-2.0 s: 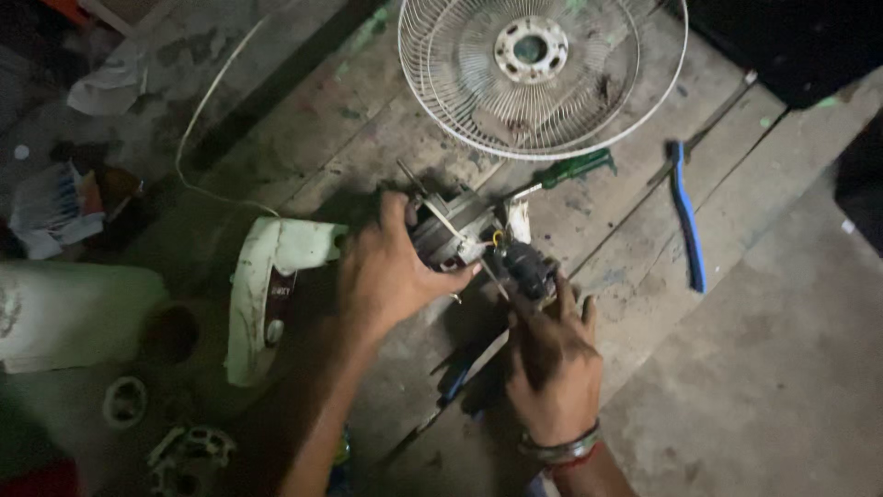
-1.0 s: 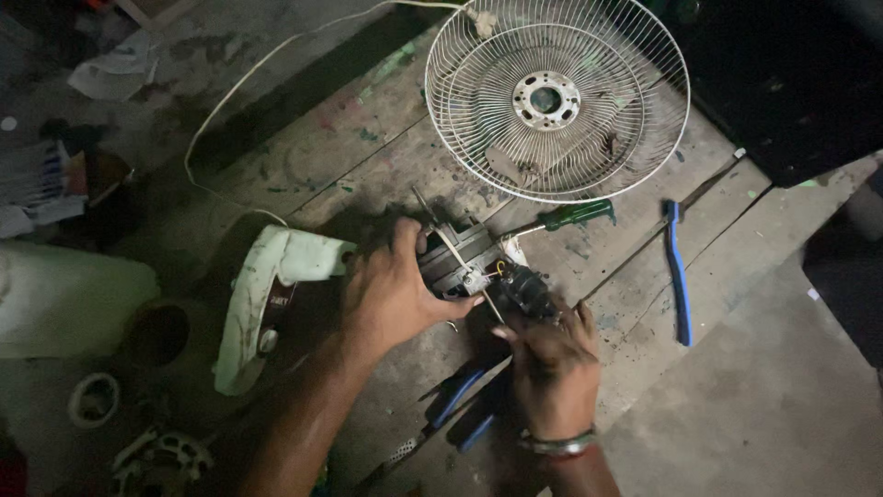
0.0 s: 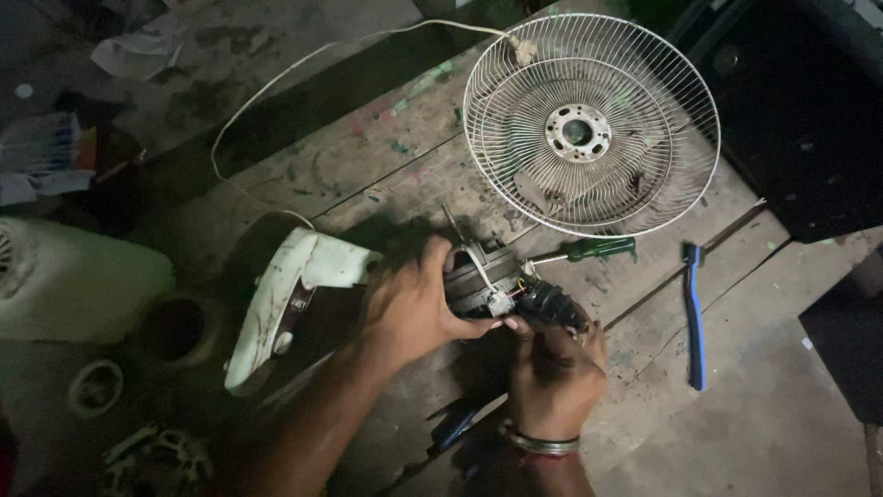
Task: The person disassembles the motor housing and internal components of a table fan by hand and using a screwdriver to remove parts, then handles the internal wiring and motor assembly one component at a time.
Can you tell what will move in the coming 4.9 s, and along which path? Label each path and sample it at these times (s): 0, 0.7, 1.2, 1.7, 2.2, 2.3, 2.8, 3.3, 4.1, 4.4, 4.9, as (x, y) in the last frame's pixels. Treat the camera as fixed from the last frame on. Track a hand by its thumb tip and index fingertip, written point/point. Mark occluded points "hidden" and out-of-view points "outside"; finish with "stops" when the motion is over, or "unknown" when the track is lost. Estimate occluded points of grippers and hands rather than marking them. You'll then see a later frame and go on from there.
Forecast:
metal fan motor assembly: (483, 282) (453, 285) (420, 293) (420, 293) (507, 295) (522, 288) (515, 260) (509, 235) (501, 230) (503, 237) (494, 237)
white plastic fan stand: (287, 293) (287, 293) (287, 293) (287, 293) (287, 293) (287, 293) (287, 293) (303, 260) (302, 258) (309, 261) (310, 264)
long thin metal bolt: hidden hidden (328, 341) (302, 371) (538, 379) (546, 380) (552, 374) (536, 304) (518, 291) (517, 295) (516, 301)
left hand: (488, 330)/(441, 244) (481, 329)/(426, 253) (339, 390)/(320, 328) (274, 408)/(262, 347) (532, 355)/(506, 226) (551, 348)/(509, 221) (527, 295)/(494, 206) (519, 229)/(496, 195) (511, 233)/(474, 195) (509, 243)/(479, 198) (492, 252)/(462, 177)
right hand: (517, 322)/(529, 323) (522, 350)/(546, 341) (345, 375)/(358, 336) (328, 380)/(327, 372) (583, 415)/(586, 408) (595, 423)/(599, 416) (582, 414)/(586, 409) (559, 345)/(565, 333) (537, 325)/(535, 310) (535, 321)/(534, 312) (534, 322)/(520, 325)

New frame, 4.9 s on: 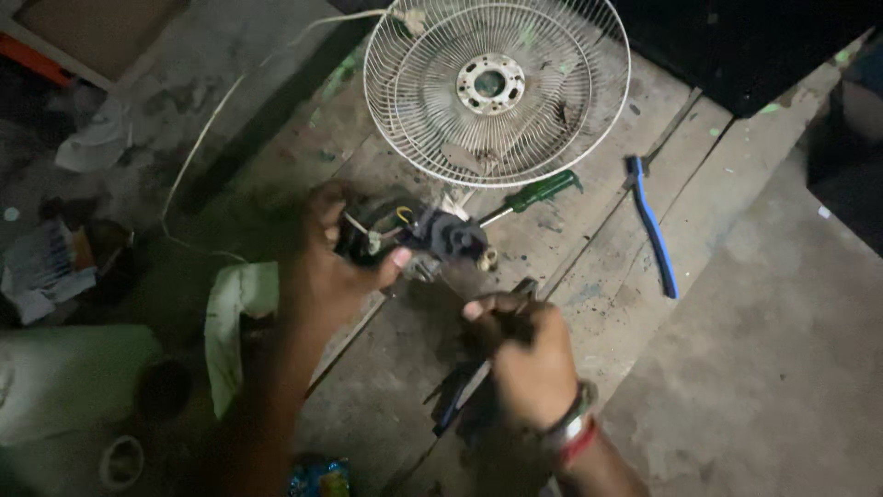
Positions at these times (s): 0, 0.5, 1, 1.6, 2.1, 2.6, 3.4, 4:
metal fan motor assembly: (397, 237) (404, 250) (409, 266) (424, 284) (453, 289) (446, 281) (419, 289) (423, 283)
white plastic fan stand: (237, 318) (241, 325) (235, 331) (231, 341) (213, 258) (254, 210) stops
beige plastic pivot bracket: hidden hidden hidden hidden (334, 251) (347, 231) (337, 247) (351, 238)
long thin metal bolt: (453, 290) (437, 301) hidden hidden hidden hidden hidden hidden
left hand: (408, 250)/(352, 187) (420, 278)/(367, 199) (424, 299)/(363, 205) (444, 351)/(391, 251) (458, 351)/(437, 271) (431, 331)/(432, 269) (417, 339)/(411, 280) (353, 281)/(415, 290)
right hand: (473, 306)/(465, 311) (453, 303)/(455, 298) (444, 311)/(501, 209) (508, 283)/(486, 243) (490, 282)/(478, 238) (492, 261)/(475, 225) (428, 315)/(426, 246) (442, 310)/(444, 254)

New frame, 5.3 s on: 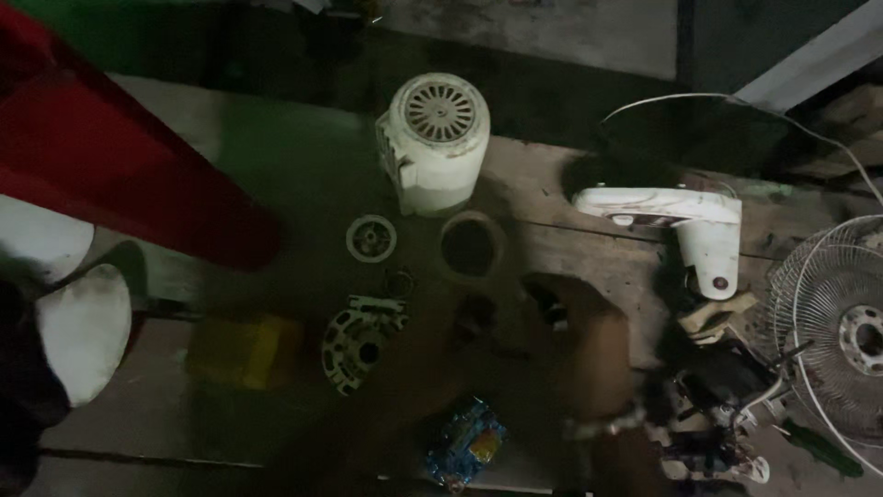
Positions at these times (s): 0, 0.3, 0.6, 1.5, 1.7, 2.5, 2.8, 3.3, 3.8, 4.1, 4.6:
metal fan motor assembly: (727, 387) (727, 387) (727, 387) (727, 387) (736, 407) (744, 408) (732, 402) (732, 404) (715, 395) (721, 397) (727, 403)
beige plastic pivot bracket: (717, 318) (717, 318) (717, 318) (717, 318) (699, 311) (702, 302) stops
left hand: (499, 327)/(495, 305) (475, 335)/(475, 310) (464, 316)/(461, 297) (734, 363)/(663, 304) (772, 370)/(735, 380) (681, 424)/(762, 363) (676, 423)/(748, 371) (680, 423)/(744, 371) (664, 416)/(713, 365) (668, 418)/(724, 370) (681, 420)/(739, 374)
right hand: (530, 303)/(531, 278) (508, 247)/(504, 233) (483, 249)/(494, 248) (839, 434)/(849, 436) (825, 435)/(837, 436) (779, 379)/(775, 364) (777, 376)/(778, 361) (770, 386)/(766, 366) (769, 371)/(757, 357) (759, 357)/(740, 347) (802, 408)/(780, 382)

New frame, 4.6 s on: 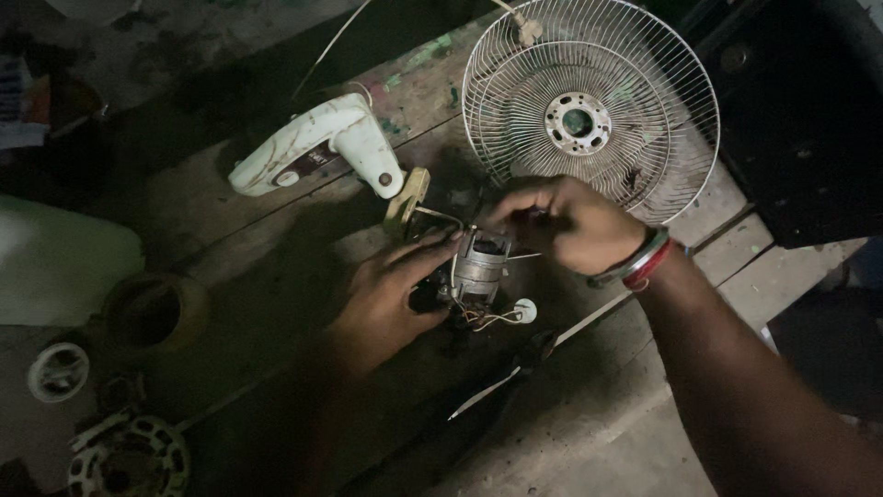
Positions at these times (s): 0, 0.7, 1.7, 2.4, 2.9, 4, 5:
metal fan motor assembly: (472, 271) (474, 270) (475, 271) (477, 271) (466, 268) (461, 250) (461, 250)
left hand: (452, 310)/(460, 240) (454, 309)/(462, 239) (451, 309)/(459, 240) (451, 314)/(456, 244) (451, 307)/(456, 240) (344, 381)/(348, 373) (332, 380)/(335, 334)
right hand: (514, 236)/(483, 227) (478, 216)/(478, 218) (471, 228)/(480, 225) (471, 229)/(485, 232) (488, 227)/(477, 217) (165, 288)/(165, 266) (184, 287)/(173, 269)

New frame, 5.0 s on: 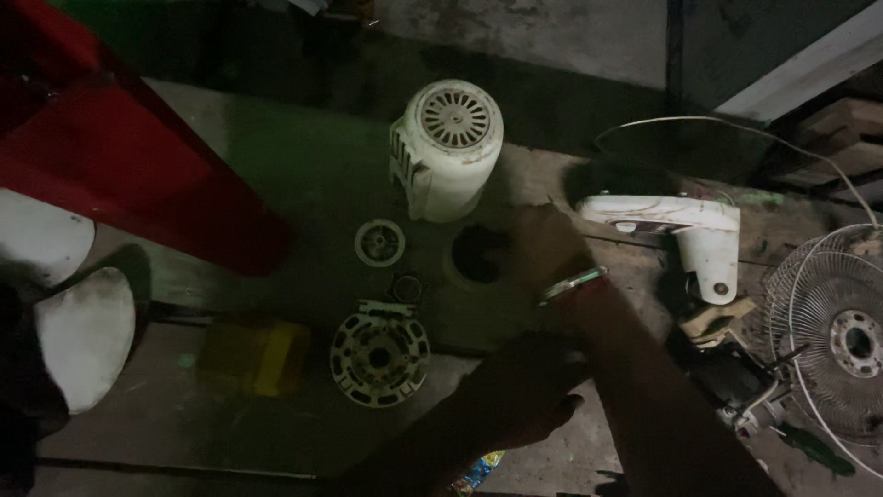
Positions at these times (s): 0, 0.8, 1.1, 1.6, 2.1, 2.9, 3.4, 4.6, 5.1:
metal fan motor assembly: (734, 384) (734, 384) (734, 384) (734, 384) (734, 384) (743, 412) (756, 424) (651, 407) (653, 403)
beige plastic pivot bracket: (720, 322) (720, 322) (720, 322) (720, 322) (720, 322) (720, 322) (720, 322) (663, 319) (656, 314)
left hand: (586, 408)/(600, 372) (573, 410)/(584, 369) (573, 404)/(583, 365) (575, 404)/(586, 366) (637, 420)/(632, 373) (724, 433)/(759, 378) (726, 445)/(784, 399) (696, 420)/(637, 349) (693, 419)/(634, 328)
right hand: (491, 250)/(485, 229) (496, 259)/(481, 236) (500, 258)/(481, 234) (514, 270)/(483, 243) outside outside outside (695, 464)/(693, 454) (731, 427)/(715, 425)

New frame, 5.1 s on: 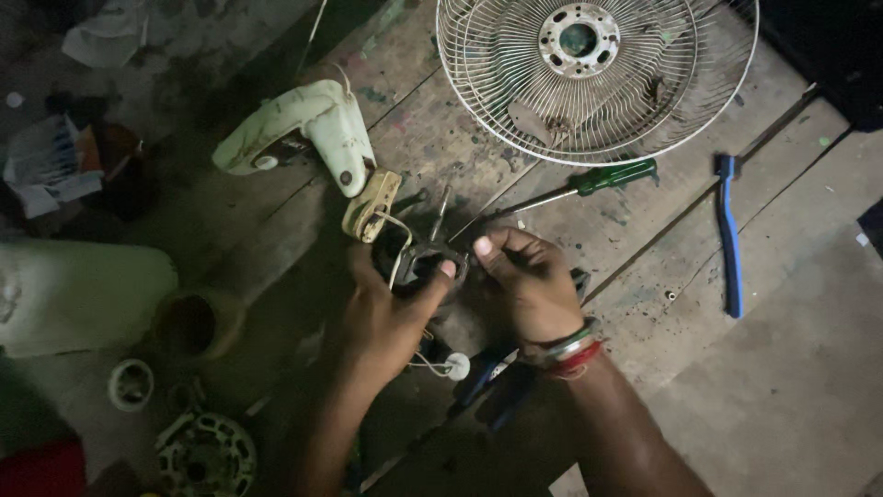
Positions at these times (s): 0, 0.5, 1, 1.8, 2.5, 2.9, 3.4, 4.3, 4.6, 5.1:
left hand: (445, 270)/(355, 238) (464, 290)/(442, 225) (434, 338)/(450, 239) (436, 339)/(433, 255) (432, 334)/(429, 253) (438, 339)/(435, 249) (431, 348)/(431, 261) (432, 343)/(438, 256) (435, 341)/(434, 251) (433, 343)/(433, 251)
right hand: (481, 244)/(474, 251) (472, 241)/(464, 251) (471, 239)/(466, 251) (472, 254)/(457, 244) (462, 252)/(464, 248) (462, 254)/(461, 258) (471, 254)/(473, 254) (489, 268)/(474, 248) (490, 266)/(472, 250) (465, 252)/(475, 254)

